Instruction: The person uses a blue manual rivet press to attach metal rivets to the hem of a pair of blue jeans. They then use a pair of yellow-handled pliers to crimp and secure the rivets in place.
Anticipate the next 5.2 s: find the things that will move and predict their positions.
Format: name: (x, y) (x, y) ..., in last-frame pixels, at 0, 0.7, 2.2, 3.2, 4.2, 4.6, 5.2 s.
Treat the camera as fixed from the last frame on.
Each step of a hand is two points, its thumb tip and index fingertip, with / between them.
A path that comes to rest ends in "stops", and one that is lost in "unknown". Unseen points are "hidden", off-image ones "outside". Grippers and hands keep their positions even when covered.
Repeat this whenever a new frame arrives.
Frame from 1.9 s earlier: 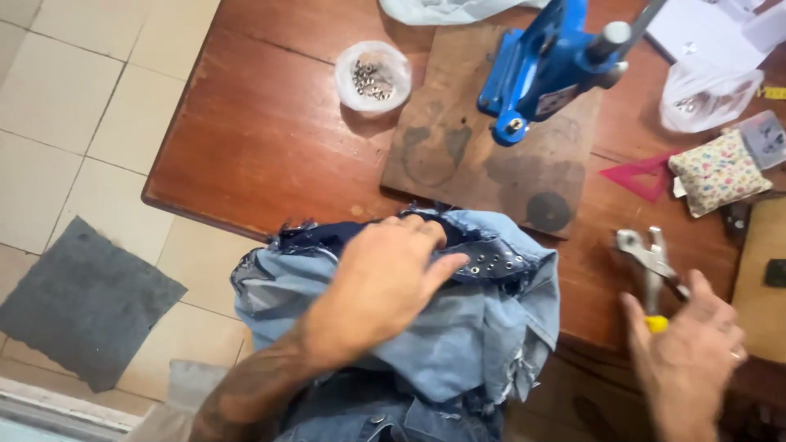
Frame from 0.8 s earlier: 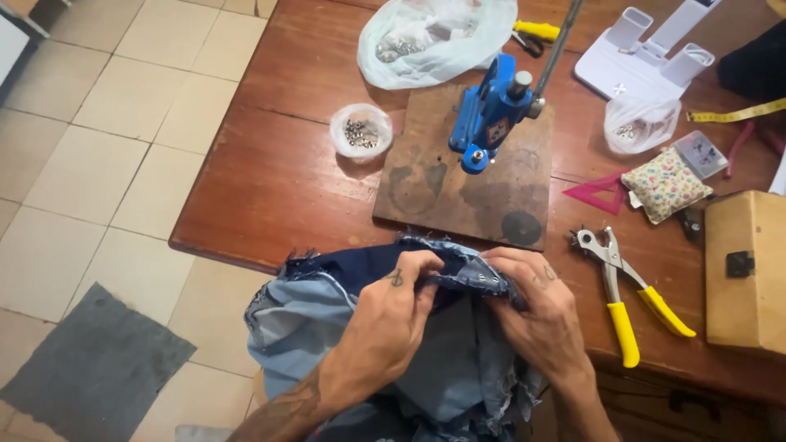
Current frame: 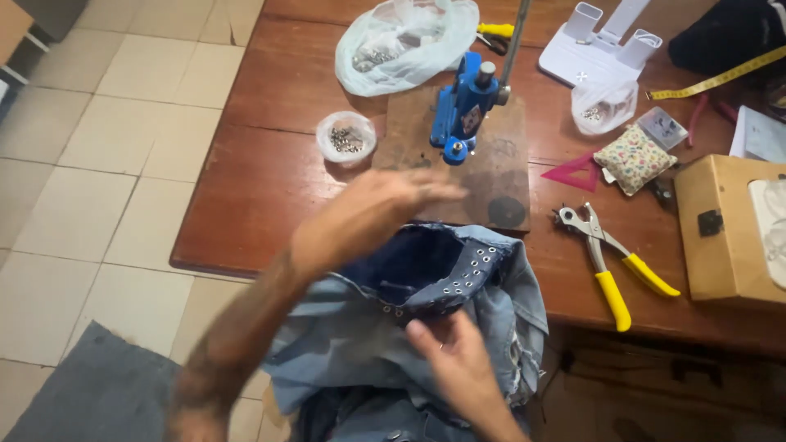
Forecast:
blue patchwork jeans: (411, 325) (408, 340) (363, 222) (417, 315) (406, 301) (390, 308) (401, 321)
left hand: (420, 222)/(468, 211) (459, 209)/(477, 204) outside (317, 250)/(323, 237) (399, 247)/(398, 210) (377, 261)/(378, 237) (415, 270)/(414, 244)
right hand: (410, 330)/(416, 308) (331, 366)/(380, 308) (588, 157)/(594, 143) (483, 246)/(476, 240) (370, 152)/(356, 141) (345, 143)/(349, 146) (344, 134)/(340, 125)

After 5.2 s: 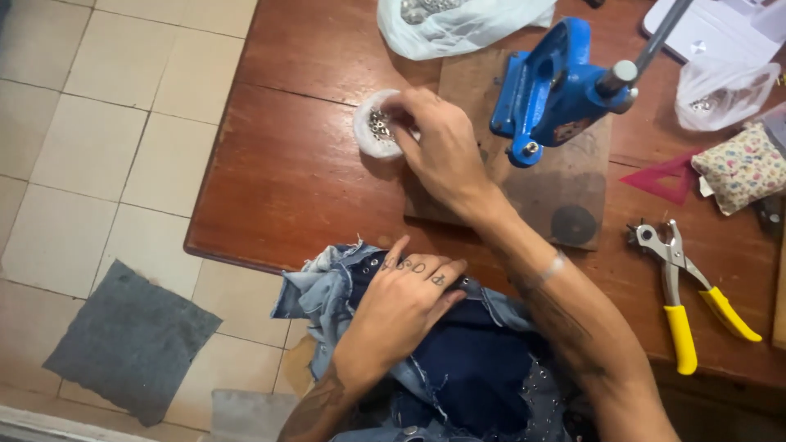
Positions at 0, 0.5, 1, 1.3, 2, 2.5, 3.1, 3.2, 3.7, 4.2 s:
blue patchwork jeans: (442, 356) (461, 351) (467, 345) (467, 344) (468, 353) (482, 284) (486, 275) (485, 273) (480, 264) (480, 271)
small metal eyelet rivet: hidden (545, 161) (532, 146) (526, 146) (526, 146) hidden hidden hidden hidden hidden
left hand: (462, 297)/(464, 266) (473, 301)/(480, 281) (463, 291)/(481, 280) (468, 283)/(479, 275) (522, 244)/(513, 253) (526, 160)/(522, 165) (522, 142)/(517, 151) (524, 143)/(518, 148) (527, 145)/(516, 129) (528, 158)/(530, 137)
right hand: (392, 125)/(388, 114) (550, 161)/(587, 155) (542, 143)/(561, 126) (533, 269)/(535, 233) (530, 262)/(529, 253) (541, 151)/(534, 162) (533, 143)/(532, 156) (533, 149)/(534, 158) (531, 151)/(536, 161) (537, 153)/(537, 152)

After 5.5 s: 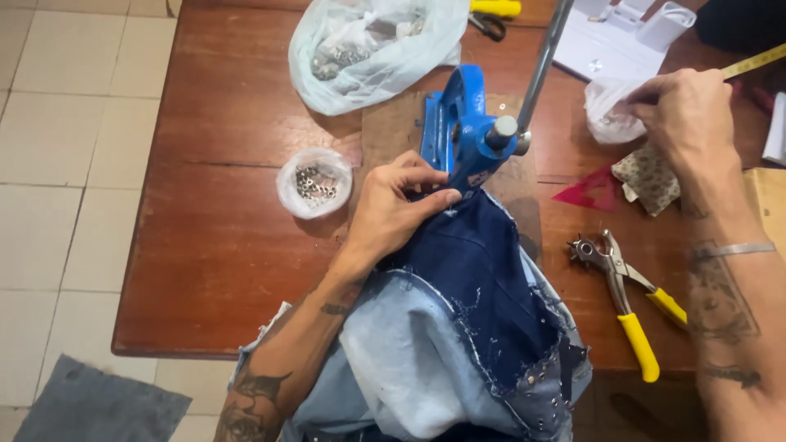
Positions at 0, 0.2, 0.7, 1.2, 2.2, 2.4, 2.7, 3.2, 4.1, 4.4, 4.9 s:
blue patchwork jeans: (442, 325) (438, 320) (431, 328) (430, 321) (430, 321) (429, 321) (427, 323) (426, 321) (420, 319) (424, 322) (412, 311)
metal lever of the blue rivet press: (545, 64) (545, 64) (545, 64) (545, 64) (545, 64) (545, 64) (545, 64) (545, 64) (545, 64) (542, 62) (520, 258)
left hand: (460, 193)/(453, 179) (457, 192)/(451, 178) (456, 191)/(449, 177) (457, 192)/(451, 179) (453, 193)/(456, 178) (451, 197)/(455, 177) (453, 195)/(453, 172) (454, 196)/(453, 171) (443, 26)/(469, 26) (501, 150)/(546, 135) outside
right hand: (627, 108)/(629, 94) (599, 94)/(588, 88) (530, 104)/(506, 96) (522, 117)/(522, 110) (481, 170)/(483, 165) (472, 178)/(481, 177) (470, 190)/(474, 179) (465, 191)/(465, 173) (463, 190)/(460, 171) (460, 182)/(467, 171) (464, 192)/(461, 172)

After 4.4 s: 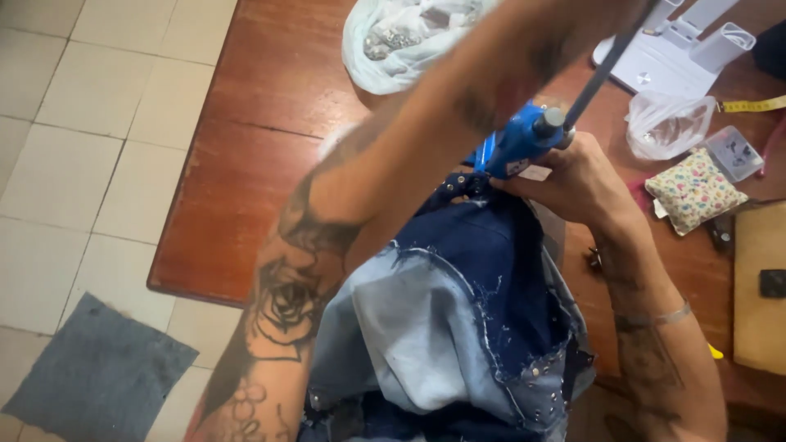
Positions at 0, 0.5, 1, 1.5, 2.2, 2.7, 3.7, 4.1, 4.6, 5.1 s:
blue patchwork jeans: (442, 307) (432, 296) (424, 311) (448, 311) (453, 317) (455, 337) (440, 339) (445, 342) (446, 332) (452, 341)
metal lever of the blue rivet press: (608, 64) (558, 249) (616, 198) (629, 43) stops
small metal eyelet rivet: hidden hidden hidden hidden hidden hidden hidden hidden (506, 205) (494, 184)
left hand: (563, 137)/(603, 132) outside (717, 391)/outside (480, 78)/(475, 93) (476, 172)/(472, 177) (480, 236)/(478, 231) (469, 228)/(465, 224) (471, 223)/(464, 219) (474, 241)/(468, 234) (472, 238)/(468, 235)
right hand: (497, 177)/(506, 168) (499, 188)/(499, 168) (518, 195)/(519, 202) (502, 177)/(497, 192) (487, 172)/(486, 181) (513, 232)/(506, 239) (359, 176)/(360, 163) (361, 152)/(354, 137) (501, 207)/(524, 198) (497, 186)/(550, 157)

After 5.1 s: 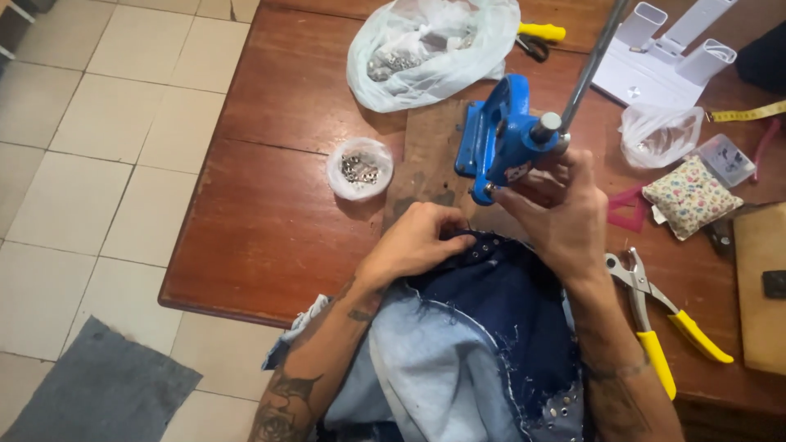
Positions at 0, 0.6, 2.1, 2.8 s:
blue patchwork jeans: (454, 344) (454, 337) (455, 312) (462, 312)
left hand: (471, 242)/(467, 239) (475, 229)/(472, 229) (477, 185)/(491, 171) (488, 190)/(488, 178)
right hand: (492, 190)/(542, 161) (500, 220)/(498, 233) (491, 183)/(496, 202) (557, 106)/(570, 100)

